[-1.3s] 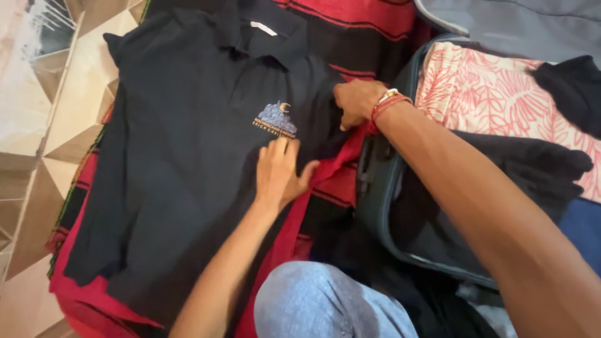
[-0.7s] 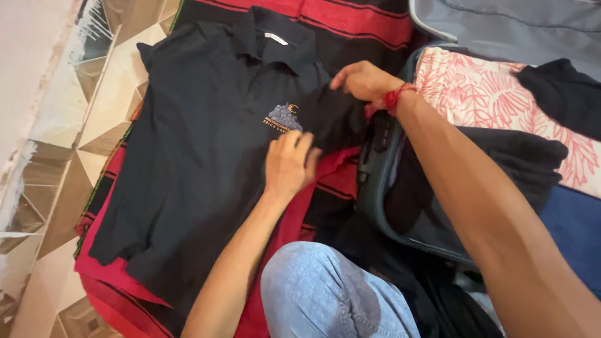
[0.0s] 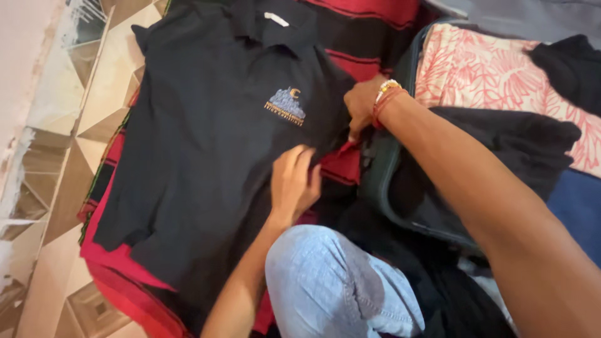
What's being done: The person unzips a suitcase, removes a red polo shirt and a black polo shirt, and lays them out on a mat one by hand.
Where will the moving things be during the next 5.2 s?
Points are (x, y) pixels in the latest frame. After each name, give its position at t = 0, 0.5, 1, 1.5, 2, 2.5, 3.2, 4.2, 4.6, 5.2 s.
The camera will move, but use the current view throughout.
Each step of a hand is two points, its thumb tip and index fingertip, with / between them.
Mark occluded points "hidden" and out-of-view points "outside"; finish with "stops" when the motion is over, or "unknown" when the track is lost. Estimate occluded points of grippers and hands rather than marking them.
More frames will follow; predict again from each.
black polo shirt with chest logo: (221, 133) (224, 141) (222, 158) (224, 167) (229, 158) (221, 172) (217, 172) (218, 171) (221, 162) (223, 148)
left hand: (317, 167)/(312, 148) (260, 264)/(249, 252) (262, 279)/(255, 268) (279, 286)/(273, 272) (99, 233)/(79, 236) (94, 229)/(92, 232) (79, 258)/(58, 263) (205, 206)/(166, 196) (241, 174)/(221, 171) (141, 78)/(124, 61)
right hand: (358, 141)/(362, 117) (324, 152)/(324, 149) (329, 147)/(333, 148) (334, 157)/(337, 154) (232, 229)/(231, 212) (237, 321)/(248, 296) (243, 317)/(244, 309) (282, 188)/(294, 175) (343, 154)/(346, 145) (331, 142)/(337, 129)

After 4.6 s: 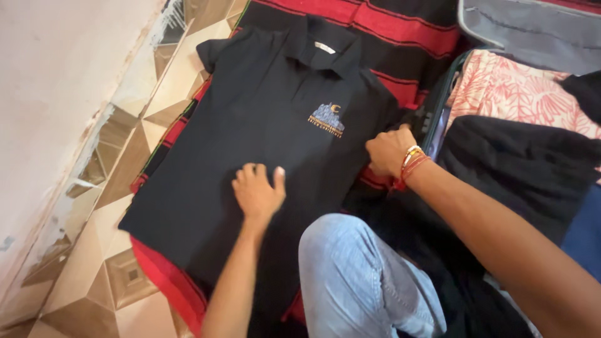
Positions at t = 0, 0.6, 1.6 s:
black polo shirt with chest logo: (263, 158) (266, 146) (273, 142)
left hand: (279, 171)/(261, 167) (201, 77)/(189, 61) (206, 47)/(191, 26)
right hand: (377, 164)/(381, 156) (368, 150)/(376, 139) (365, 160)/(373, 149)

